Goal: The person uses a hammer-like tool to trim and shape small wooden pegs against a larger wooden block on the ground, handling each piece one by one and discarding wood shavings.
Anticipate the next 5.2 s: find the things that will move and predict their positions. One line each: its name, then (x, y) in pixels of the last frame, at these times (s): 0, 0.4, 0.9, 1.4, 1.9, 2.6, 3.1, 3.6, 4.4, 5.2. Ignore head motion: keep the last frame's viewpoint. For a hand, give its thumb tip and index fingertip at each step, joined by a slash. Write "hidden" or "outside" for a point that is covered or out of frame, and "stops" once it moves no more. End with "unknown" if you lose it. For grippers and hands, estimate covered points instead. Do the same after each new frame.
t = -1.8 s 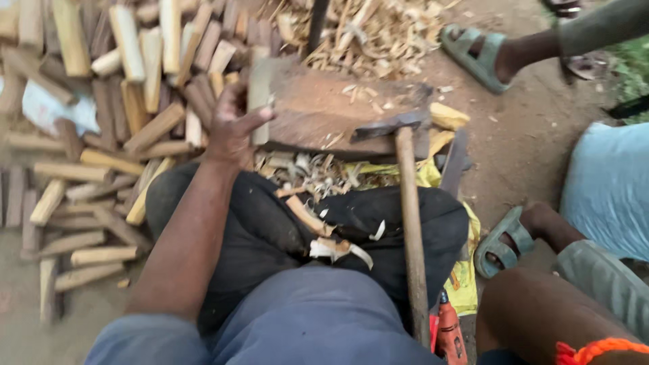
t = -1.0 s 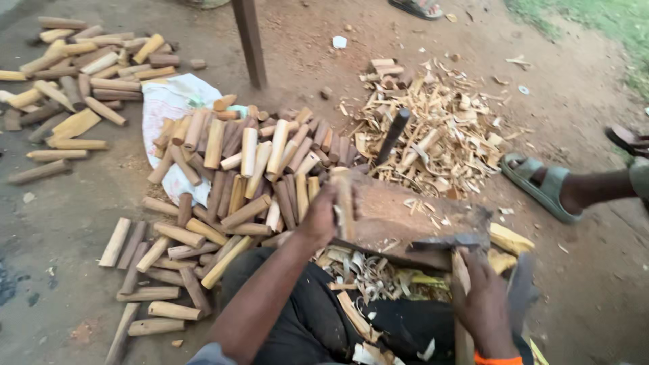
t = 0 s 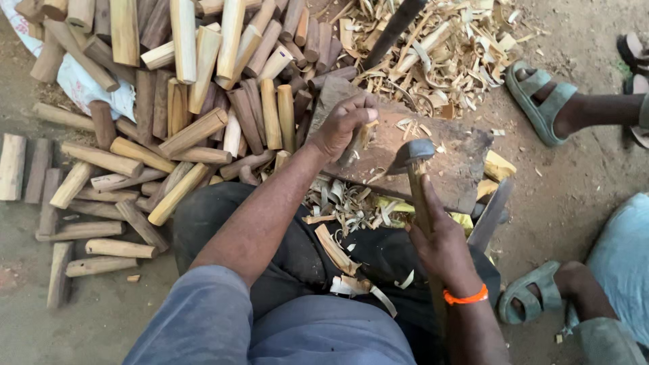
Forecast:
wooden-handled adze: (425, 208) (483, 206) (470, 203) (460, 205) (427, 196) (426, 185) (443, 191) (439, 191) (394, 198) (400, 198)
left hand: (372, 112)/(374, 115) (375, 108)/(375, 118) (375, 115)/(371, 121) (378, 116)/(372, 123) (379, 114)/(370, 121) (370, 100)/(368, 107) (368, 107)/(365, 114) (368, 99)/(366, 108) (369, 109)/(366, 115) (366, 113)/(364, 118)
right hand: (408, 227)/(429, 174) (449, 227)/(515, 160) (436, 218)/(495, 152) (428, 218)/(478, 155) (403, 212)/(425, 153) (403, 205)/(430, 143) (417, 206)/(459, 145) (413, 205)/(455, 140) (383, 217)/(389, 158) (383, 213)/(398, 158)

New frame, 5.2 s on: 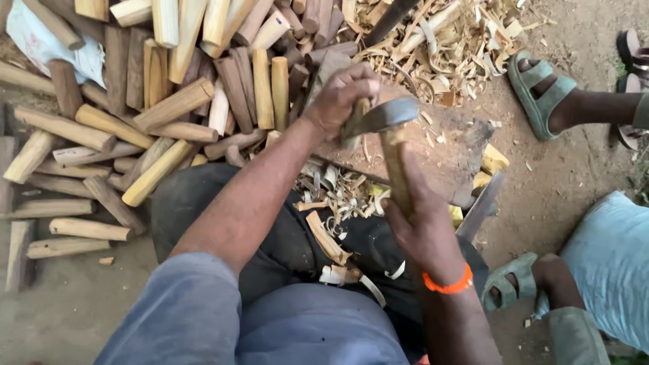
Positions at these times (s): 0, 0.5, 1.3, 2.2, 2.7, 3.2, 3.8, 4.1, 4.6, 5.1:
wooden-handled adze: (404, 188) (395, 188) (414, 191) (425, 186) (402, 182) (397, 179) (410, 184) (409, 179) (413, 182) (396, 186)
left hand: (373, 89)/(370, 95) (373, 91)/(369, 96) (361, 72)/(362, 80) (370, 80)/(370, 85) (368, 85)/(369, 92) (373, 77)/(373, 80) (379, 81)/(371, 87) (378, 83)/(371, 86) (378, 82)/(372, 86) (379, 90)/(370, 91)
right hand: (385, 203)/(408, 145) (385, 209)/(400, 149) (396, 204)/(427, 148) (406, 198)/(438, 144) (384, 196)/(401, 140) (386, 198)/(403, 141) (390, 196)/(414, 132) (388, 192)/(414, 135) (392, 191)/(426, 130) (383, 201)/(401, 141)

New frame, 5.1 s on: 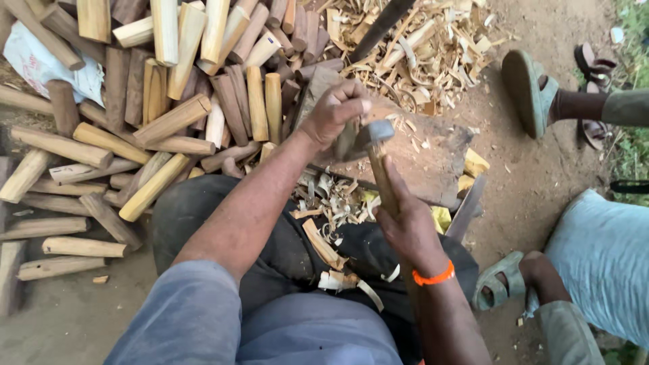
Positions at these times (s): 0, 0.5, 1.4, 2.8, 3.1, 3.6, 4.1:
wooden-handled adze: (388, 195) (411, 189) (386, 196) (395, 195) (428, 192) (405, 192) (396, 205)
left hand: (369, 107)/(361, 107) (373, 106)/(365, 107) (370, 108)/(358, 109) (361, 104)/(353, 113) (362, 108)/(356, 116) (356, 90)/(356, 96) (365, 101)/(364, 114)
right hand: (377, 210)/(391, 153) (390, 198)/(420, 137) (379, 212)/(387, 155) (380, 205)/(402, 150) (410, 208)/(450, 151) (390, 203)/(416, 150) (382, 219)/(397, 162)

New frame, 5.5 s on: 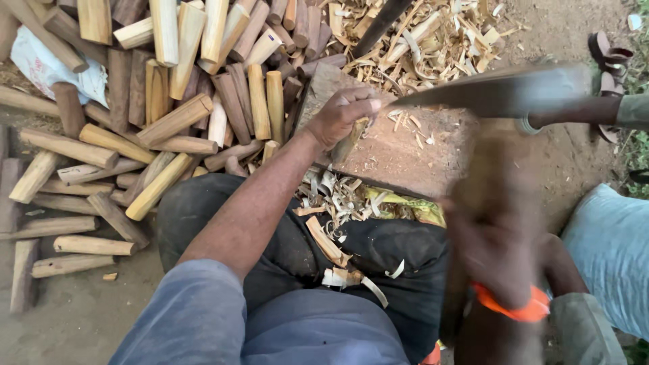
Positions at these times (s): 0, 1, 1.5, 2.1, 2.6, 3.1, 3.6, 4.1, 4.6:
wooden-handled adze: (487, 198) (477, 198) (455, 193) (405, 189) (390, 197) (400, 193) (398, 192) (433, 186) (440, 190)
left hand: (379, 104)/(376, 115) (377, 99)/(372, 118) (370, 93)/(373, 117) (373, 104)/(374, 114) (365, 88)/(363, 106) (362, 84)/(362, 108) (365, 93)/(361, 115) (366, 96)/(360, 114) (374, 110)/(356, 121)
right hand: (465, 199)/(551, 133) (441, 208)/(512, 147) (428, 205)/(480, 142) (389, 204)/(408, 142) (376, 209)/(391, 153) (384, 205)/(404, 147) (381, 204)/(401, 144) (413, 201)/(450, 137) (415, 208)/(456, 140)

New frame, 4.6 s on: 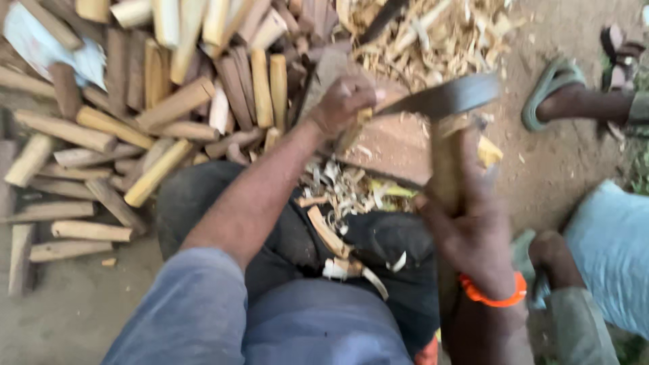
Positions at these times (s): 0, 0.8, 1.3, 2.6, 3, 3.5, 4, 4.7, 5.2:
short wooden peg: (352, 130) (352, 134) (350, 134) (347, 125) (344, 123) (347, 124) (345, 119) (350, 110) (347, 105)
wooden-handled adze: (448, 182) (419, 188) (418, 188) (414, 184) (432, 184) (417, 188) (403, 181) (398, 182) (394, 189)
left hand: (379, 98)/(361, 108) (378, 97)/(361, 111) (379, 99)/(360, 112) (370, 86)/(357, 100) (366, 81)/(363, 99) (367, 81)/(364, 103) (361, 72)/(365, 90) (364, 72)/(368, 72) (346, 47)/(357, 72)
right hand: (421, 201)/(467, 131) (406, 200)/(439, 138) (401, 198)/(434, 135) (399, 197)/(437, 138) (411, 196)/(456, 133) (399, 197)/(437, 140) (388, 196)/(417, 141) (381, 202)/(394, 140) (382, 203)/(405, 153)

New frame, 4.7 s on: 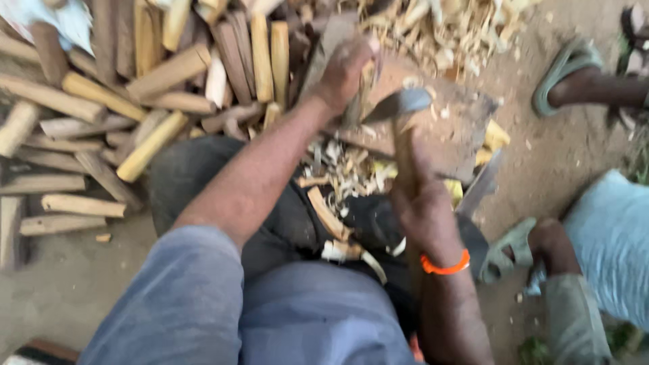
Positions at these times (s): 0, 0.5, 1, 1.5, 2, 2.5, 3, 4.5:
short wooden peg: (359, 96) (357, 91) (359, 104) (356, 108) (357, 107) (354, 101) (353, 103) (346, 108)
wooden-handled adze: (408, 174) (400, 181) (451, 176) (472, 179) (445, 176) (423, 173) (410, 173) (382, 188)
left hand: (377, 57)/(379, 57) (359, 28)/(369, 56) (381, 64)/(376, 79) (379, 72)/(379, 86) (382, 67)/(375, 85) (375, 61)/(374, 76) (370, 59)/(370, 77) (367, 58)/(365, 74)
right hand: (388, 194)/(407, 131) (387, 195)/(414, 144) (423, 191)/(480, 126) (440, 192)/(510, 123) (421, 187)/(472, 123) (404, 183)/(443, 127) (389, 188)/(423, 129) (370, 198)/(387, 139)

